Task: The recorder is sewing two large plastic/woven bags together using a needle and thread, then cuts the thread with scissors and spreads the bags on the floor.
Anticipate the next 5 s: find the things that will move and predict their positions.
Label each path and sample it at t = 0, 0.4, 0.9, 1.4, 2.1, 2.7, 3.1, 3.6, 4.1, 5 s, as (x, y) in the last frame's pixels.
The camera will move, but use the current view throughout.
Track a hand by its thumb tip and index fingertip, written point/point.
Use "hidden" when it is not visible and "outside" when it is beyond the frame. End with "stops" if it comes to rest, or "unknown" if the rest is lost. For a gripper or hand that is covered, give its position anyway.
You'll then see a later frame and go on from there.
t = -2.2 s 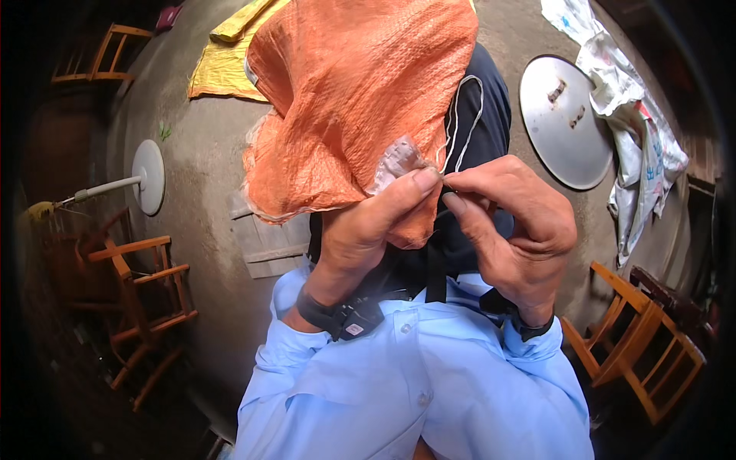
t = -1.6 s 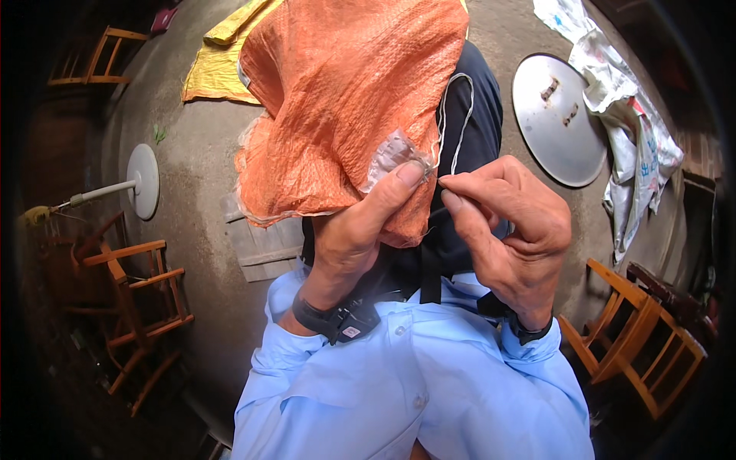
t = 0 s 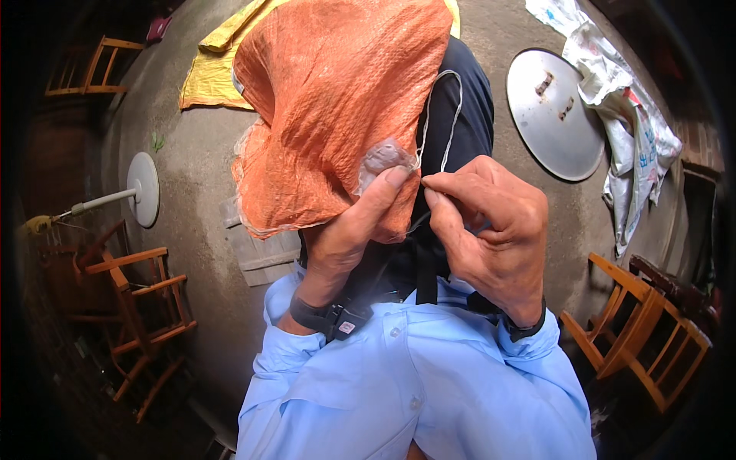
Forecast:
needle with white thread: (445, 155) (448, 157) (443, 159) (442, 161) (440, 157) (437, 150) (436, 150) (437, 147) (438, 141) (435, 157)
left hand: (397, 176)/(394, 157) (394, 175)/(392, 150) (383, 175)/(377, 147) (383, 176)/(376, 148) (371, 176)/(377, 153) (366, 176)/(374, 144) (369, 177)/(374, 147) (374, 177)/(378, 152) (371, 177)/(388, 162) (374, 179)/(377, 155)
right hand: (439, 200)/(438, 183) (444, 196)/(440, 181) (433, 201)/(429, 186) (431, 203)/(427, 188) (417, 201)/(413, 185) (416, 198)/(405, 181) (418, 197)/(404, 182) (417, 198)/(407, 185) (412, 197)/(402, 182) (422, 199)/(411, 185)

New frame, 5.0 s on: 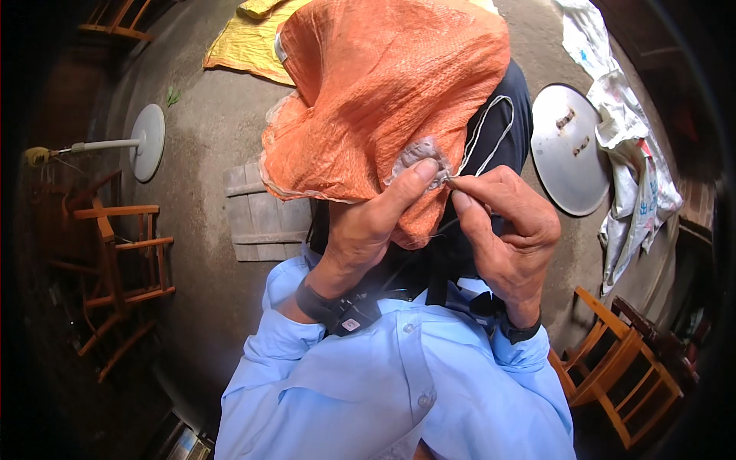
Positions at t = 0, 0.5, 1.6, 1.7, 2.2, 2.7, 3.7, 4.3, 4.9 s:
needle with white thread: (485, 161) (484, 166) (479, 165) (478, 165) (476, 165) (479, 166) (489, 162) (448, 166) (468, 128)
left hand: (420, 169)/(422, 147) (423, 170)/(419, 147) (416, 168)/(426, 155) (416, 168)/(426, 157) (420, 168)/(429, 160) (421, 179)/(428, 159) (427, 172)/(431, 157) (443, 184)/(432, 194) (441, 193)/(433, 205)
right hand: (464, 197)/(459, 181) (453, 201)/(455, 184) (450, 200)/(450, 181) (450, 200)/(449, 181) (447, 201)/(452, 186) (454, 201)/(455, 190) (459, 201)/(464, 182) (458, 172)/(462, 159) (511, 69)/(486, 68)

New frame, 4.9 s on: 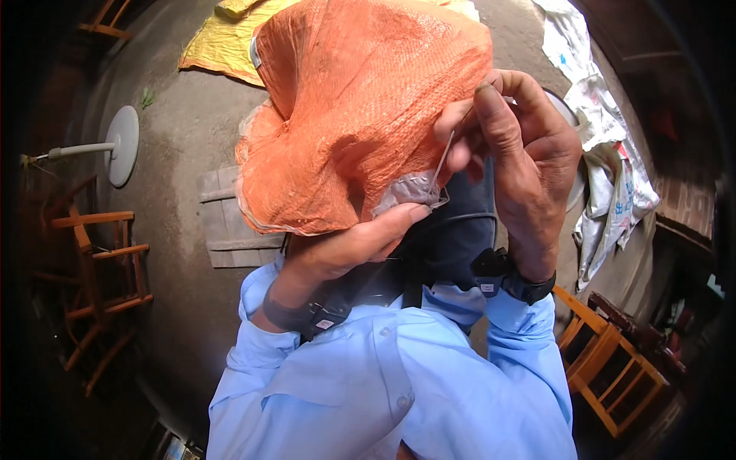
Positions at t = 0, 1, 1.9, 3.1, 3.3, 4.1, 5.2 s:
needle with white thread: (446, 149) (502, 102) (502, 105) (452, 195) (447, 188) (446, 192) (461, 203)
left hand: (416, 207)/(408, 220) (420, 201)/(397, 222) (419, 210)/(400, 223) (422, 188)/(430, 169) (420, 195)/(428, 182) (425, 186)/(440, 207) (417, 184)/(422, 160)
right hand: (494, 91)/(467, 86) outside outside (462, 200)/(461, 196) (450, 201)/(456, 195) (448, 204)/(452, 200) (498, 212)/(496, 203)

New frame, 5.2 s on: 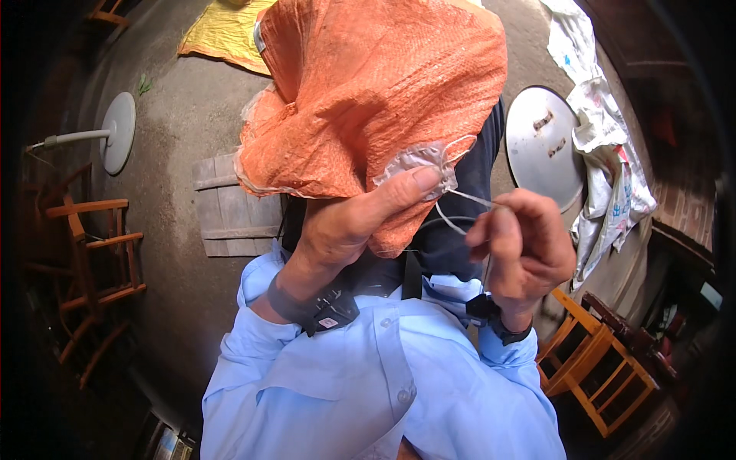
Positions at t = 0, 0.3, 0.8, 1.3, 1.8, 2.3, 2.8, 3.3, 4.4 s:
needle with white thread: (469, 198) (480, 186) (462, 166) (462, 170) (467, 167) (463, 177) (469, 173) (466, 187) (483, 144)
left hand: (426, 176)/(430, 152) (434, 178)/(443, 171) (428, 189)/(441, 183) (434, 183)/(446, 167) (429, 175)/(440, 159) (434, 186)/(439, 181) (439, 169)/(449, 188) (431, 155)/(446, 162) (443, 163)/(448, 157)
right hand: (506, 209)/(504, 200) (541, 166)/(543, 150) (478, 159)/(484, 144) (479, 147)/(482, 136) (486, 161)/(500, 142) (463, 201)/(468, 190) (464, 202)/(469, 198) (482, 192)/(480, 182) (507, 132)/(515, 120)

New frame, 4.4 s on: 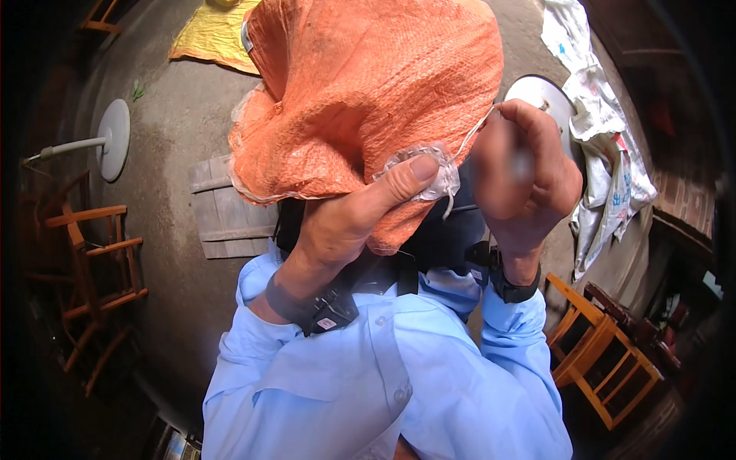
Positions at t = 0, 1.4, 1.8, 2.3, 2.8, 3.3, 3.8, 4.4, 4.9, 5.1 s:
orange woven sack: (365, 101) (364, 100) (373, 95) (368, 93) (370, 97) (370, 86) (399, 57) (408, 42) stops
needle with white thread: (471, 135) (453, 143) (450, 143) (442, 158) (525, 161) (555, 200) (512, 186) (443, 183) (400, 179) (475, 192)
left hand: (428, 156)/(436, 149) (423, 158)/(434, 182) (409, 156)/(431, 177) (415, 178)/(420, 197) (410, 183)/(400, 205) (374, 180)/(368, 173) (381, 185)/(375, 177) (359, 181)/(358, 176) (358, 170)/(354, 173) (363, 171)/(362, 171)
right hand: (496, 121)/(503, 108) (439, 196)/(441, 182) (438, 193)/(442, 193) (445, 204)/(443, 204) (689, 238)/(694, 207) (693, 275)/(705, 258) (647, 236)/(648, 227) (566, 214)/(564, 209) (536, 208)/(533, 205) (509, 227)/(505, 227)

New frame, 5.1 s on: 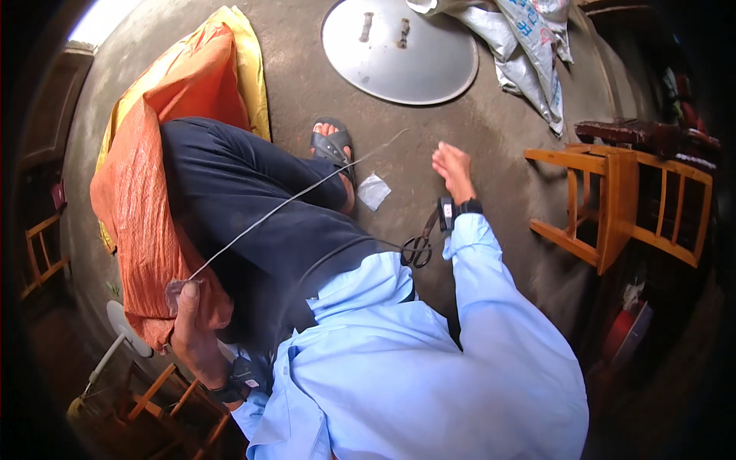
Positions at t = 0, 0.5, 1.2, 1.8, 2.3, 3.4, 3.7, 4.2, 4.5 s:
orange woven sack: (136, 190) (140, 229) (147, 255) (142, 269) (141, 277) (140, 279) (139, 266) (164, 244) (173, 251)
needle with white thread: (297, 197) (262, 224) (245, 237) (228, 246) (228, 251) (255, 271) stops
black metal scissors: (423, 239) (422, 235) (282, 321) (229, 329) (225, 327) (286, 279) (414, 188) (413, 221) (413, 221)
left hand: (186, 284)/(193, 278) (189, 283)/(205, 299) (191, 291)/(195, 266) (187, 296)/(198, 276) (188, 288)/(205, 292) (191, 301)/(205, 288) (157, 308)/(156, 278) (251, 298)/(236, 278) (264, 321)/(247, 288)
right hand: (442, 147)/(439, 150) (415, 244)/(426, 253) (384, 256)/(379, 217) (311, 307)/(305, 266) (291, 314)/(289, 273) (309, 331)/(302, 264) (403, 206)/(416, 200) (419, 194)/(428, 190) (370, 134)/(370, 133)

